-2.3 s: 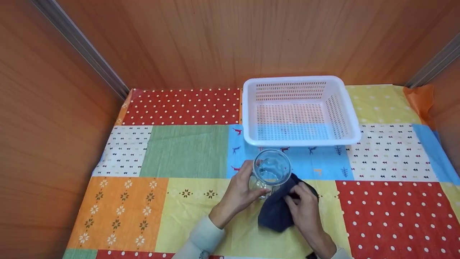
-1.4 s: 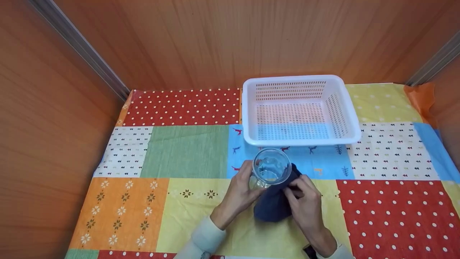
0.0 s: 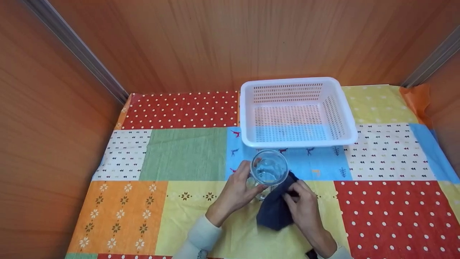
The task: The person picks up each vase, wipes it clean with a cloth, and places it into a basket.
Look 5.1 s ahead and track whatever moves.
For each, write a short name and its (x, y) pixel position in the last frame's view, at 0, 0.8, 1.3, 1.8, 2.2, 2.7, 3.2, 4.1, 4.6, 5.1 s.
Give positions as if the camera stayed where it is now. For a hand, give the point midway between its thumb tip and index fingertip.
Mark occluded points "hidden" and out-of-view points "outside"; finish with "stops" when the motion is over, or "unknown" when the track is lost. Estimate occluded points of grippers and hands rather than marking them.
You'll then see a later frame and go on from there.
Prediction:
right hand: (282, 195) (280, 189) (281, 194) (281, 193) (279, 188) (281, 185) (281, 187) (283, 182) (282, 188) (281, 188)

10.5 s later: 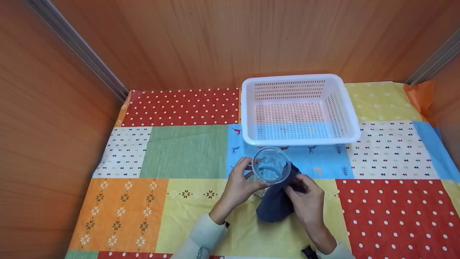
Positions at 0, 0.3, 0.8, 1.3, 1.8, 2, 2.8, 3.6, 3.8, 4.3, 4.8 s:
right hand: (283, 181) (283, 186) (283, 189) (284, 183) (285, 188) (285, 190) (283, 184) (284, 190) (285, 191) (284, 187) (284, 184)

